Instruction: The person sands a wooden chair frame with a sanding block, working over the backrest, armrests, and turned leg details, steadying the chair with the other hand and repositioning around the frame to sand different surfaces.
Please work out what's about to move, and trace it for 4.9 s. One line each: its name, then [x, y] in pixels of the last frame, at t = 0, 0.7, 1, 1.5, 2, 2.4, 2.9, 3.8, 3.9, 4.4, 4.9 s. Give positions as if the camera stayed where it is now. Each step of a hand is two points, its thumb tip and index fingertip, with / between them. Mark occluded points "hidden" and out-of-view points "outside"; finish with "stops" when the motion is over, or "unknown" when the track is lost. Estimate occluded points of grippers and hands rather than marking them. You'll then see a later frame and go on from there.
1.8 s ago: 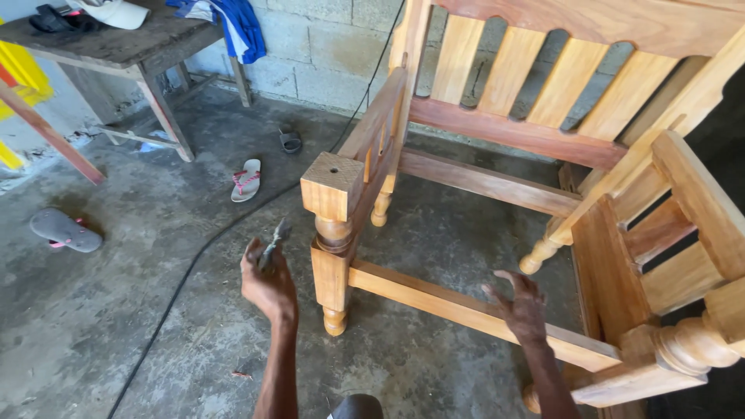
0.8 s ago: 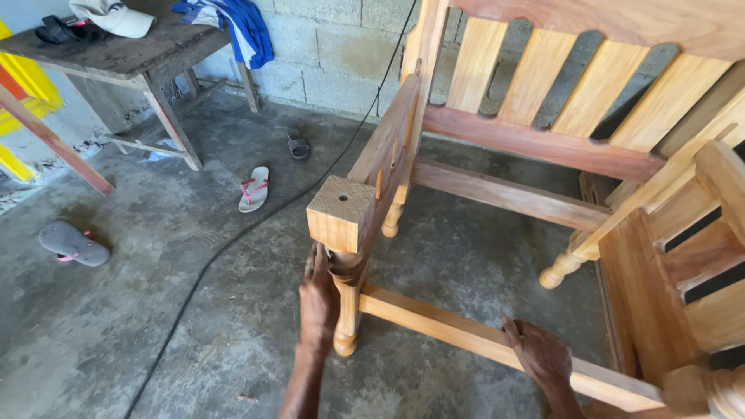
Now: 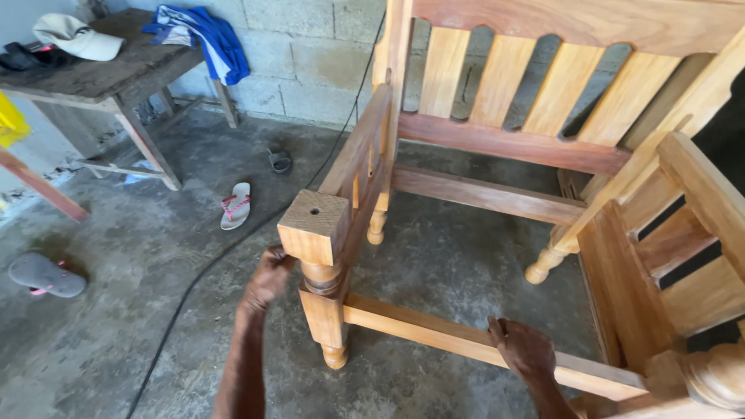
folded gray sandpaper: [310, 264] [310, 271] [302, 299] [312, 275] [302, 272] [295, 268] [318, 276] [325, 280] [325, 283] [322, 280] [318, 275]
left hand: [302, 256]/[308, 247] [303, 298]/[306, 268] [292, 311]/[294, 289] [323, 269]/[305, 268] [314, 266]/[300, 255] [306, 261]/[304, 249] [323, 265]/[312, 254] [318, 271]/[315, 279] [309, 269]/[309, 284] [304, 265]/[307, 284] [302, 265]/[301, 279]

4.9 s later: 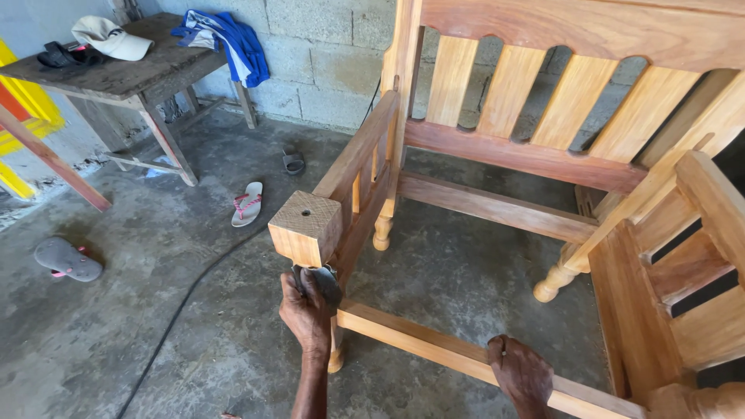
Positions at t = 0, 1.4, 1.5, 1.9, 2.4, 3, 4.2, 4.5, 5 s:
folded gray sandpaper: [321, 283] [295, 273] [291, 270] [292, 303] [297, 306] [303, 309] [317, 306] [313, 308] [307, 296]
left hand: [305, 271]/[304, 285] [280, 252]/[283, 261] [275, 247]/[280, 257] [278, 290]/[283, 298] [291, 295]/[294, 294] [306, 305]/[302, 289] [330, 317]/[310, 291] [310, 315]/[308, 292] [299, 306]/[297, 279]

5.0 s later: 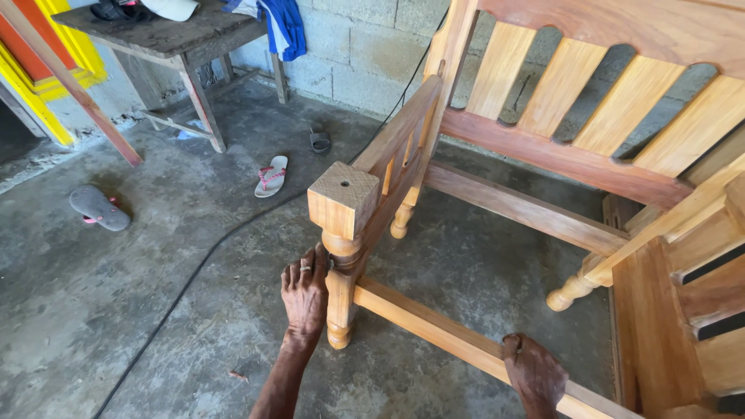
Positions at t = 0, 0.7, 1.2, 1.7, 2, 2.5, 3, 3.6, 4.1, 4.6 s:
folded gray sandpaper: [326, 263] [320, 258] hidden hidden hidden [329, 263] [340, 264] [350, 265] [353, 262] [345, 267]
left hand: [317, 271]/[318, 245] [310, 261]/[322, 234] [311, 264]/[326, 239] [313, 264]/[325, 237] [327, 285]/[324, 255] [356, 289]/[360, 258] [373, 268]/[367, 259] [368, 258]/[368, 244] [370, 265]/[369, 251] [358, 277]/[367, 259]

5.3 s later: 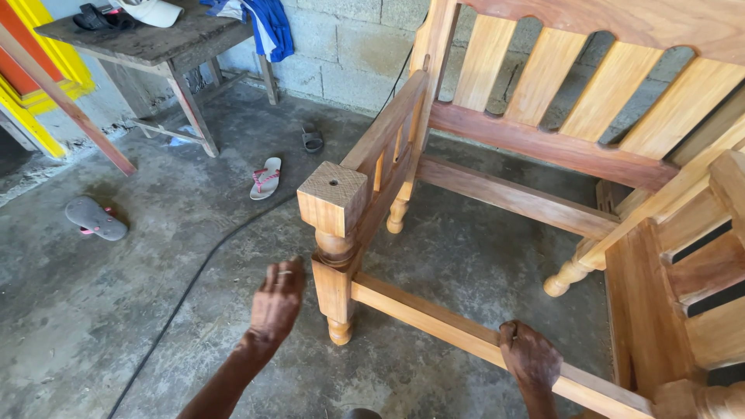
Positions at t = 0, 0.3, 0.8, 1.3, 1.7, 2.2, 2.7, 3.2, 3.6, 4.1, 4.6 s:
folded gray sandpaper: hidden hidden hidden hidden hidden hidden [326, 281] [335, 291] [341, 298] [349, 306] [353, 300]
left hand: [294, 283]/[302, 261] [312, 276]/[314, 248] [318, 293]/[319, 269] [337, 290]/[336, 265] [320, 282]/[325, 260] [338, 294]/[343, 274] [327, 287]/[331, 263] [318, 281]/[322, 259] [333, 294]/[332, 269] [379, 307]/[371, 283] [376, 292]/[363, 278]

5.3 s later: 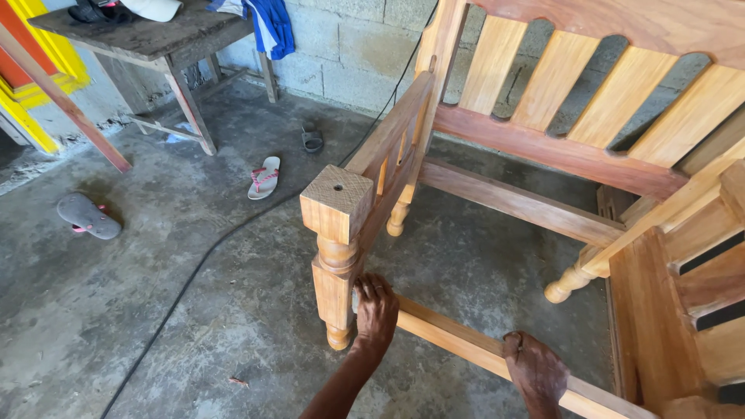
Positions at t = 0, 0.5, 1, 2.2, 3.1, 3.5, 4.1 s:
folded gray sandpaper: [357, 297] [308, 313] [295, 282] [304, 268] [307, 281] [338, 300] [340, 296]
left hand: [382, 293]/[373, 273] [307, 300]/[311, 290] [301, 261]/[300, 258] [321, 253]/[319, 247] [320, 266]/[322, 264] [345, 281]/[338, 277] [339, 282]/[334, 287]

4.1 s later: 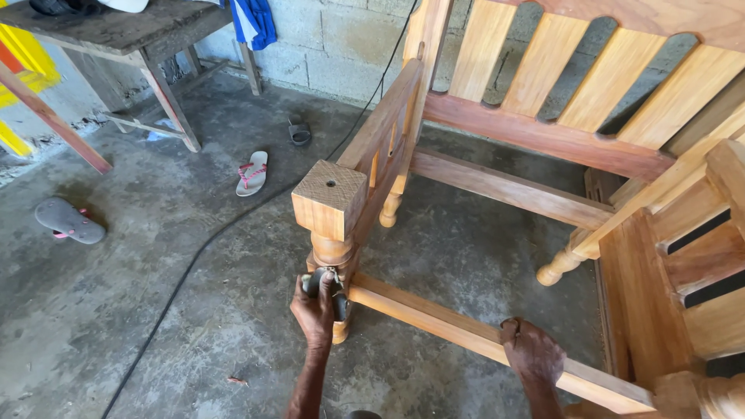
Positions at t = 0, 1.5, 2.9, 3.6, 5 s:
folded gray sandpaper: [329, 291] [314, 275] [319, 289] [331, 288] [332, 308]
left hand: [327, 276]/[322, 282] [299, 257]/[308, 267] [324, 292]/[299, 277] [348, 288]/[304, 277] [339, 302]/[315, 289]

